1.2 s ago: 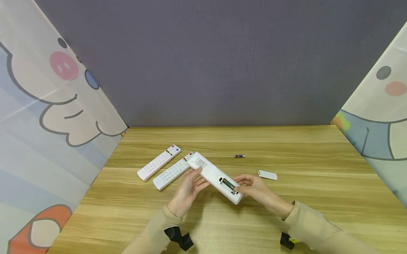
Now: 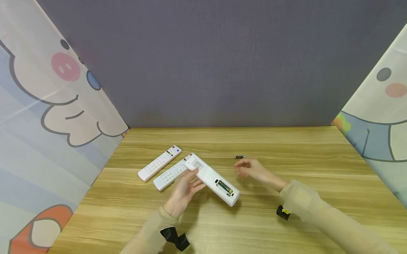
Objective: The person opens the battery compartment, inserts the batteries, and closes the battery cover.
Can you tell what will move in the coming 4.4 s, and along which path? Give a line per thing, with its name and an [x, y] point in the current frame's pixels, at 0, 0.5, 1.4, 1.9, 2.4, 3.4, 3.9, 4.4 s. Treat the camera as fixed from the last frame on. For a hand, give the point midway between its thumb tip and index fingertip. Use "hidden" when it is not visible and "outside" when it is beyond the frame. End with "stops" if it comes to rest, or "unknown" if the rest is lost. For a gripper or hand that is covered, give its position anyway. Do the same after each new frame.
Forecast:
black battery: [240, 157] [240, 157] [240, 156] [240, 156] [240, 159] [237, 160] [236, 162] [235, 166]
right hand: [237, 170] [240, 161] [241, 157] [239, 159] [240, 163] [237, 163] [236, 167] [235, 170]

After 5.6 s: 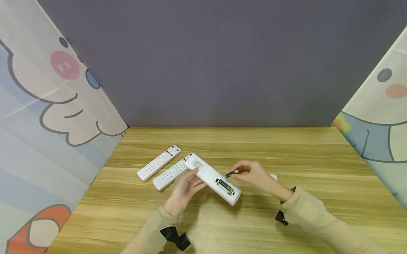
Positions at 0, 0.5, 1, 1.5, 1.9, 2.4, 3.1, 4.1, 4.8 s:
black battery: [231, 173] [230, 173] [228, 177] [226, 182] [226, 184] [226, 186] [226, 189] [227, 192] [223, 188]
right hand: [231, 178] [229, 178] [227, 179] [225, 183] [224, 186] [224, 195] [225, 200] [226, 203] [236, 198]

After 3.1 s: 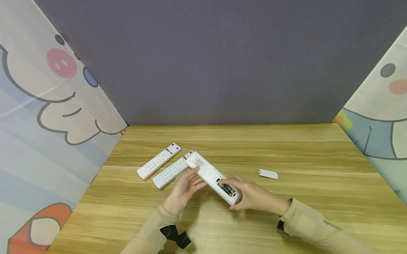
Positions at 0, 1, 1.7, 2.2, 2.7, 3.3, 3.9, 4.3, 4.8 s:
right hand: [226, 199] [226, 202] [236, 197] [250, 187] [258, 181] [263, 177] stops

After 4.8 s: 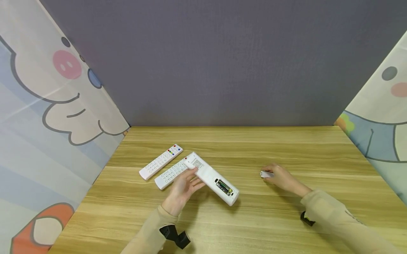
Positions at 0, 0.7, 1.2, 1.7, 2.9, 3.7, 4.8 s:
white battery cover: [267, 174] [264, 174] [259, 174] [253, 177] [237, 178] [232, 182] [231, 184]
right hand: [266, 177] [263, 177] [258, 177] [252, 177] [236, 182] [231, 185] [229, 188]

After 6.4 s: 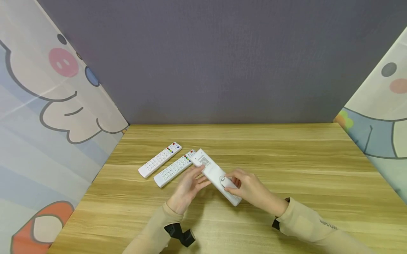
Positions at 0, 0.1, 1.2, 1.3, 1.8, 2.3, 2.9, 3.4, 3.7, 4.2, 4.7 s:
white battery cover: [228, 184] [228, 184] [232, 190] [232, 191] [232, 192] [232, 193] [230, 187] [229, 185] [231, 184] hidden hidden
left hand: [203, 169] [203, 169] [205, 170] [205, 170] [206, 170] [206, 170] [203, 167] [201, 167] [203, 166] [206, 165] [211, 165]

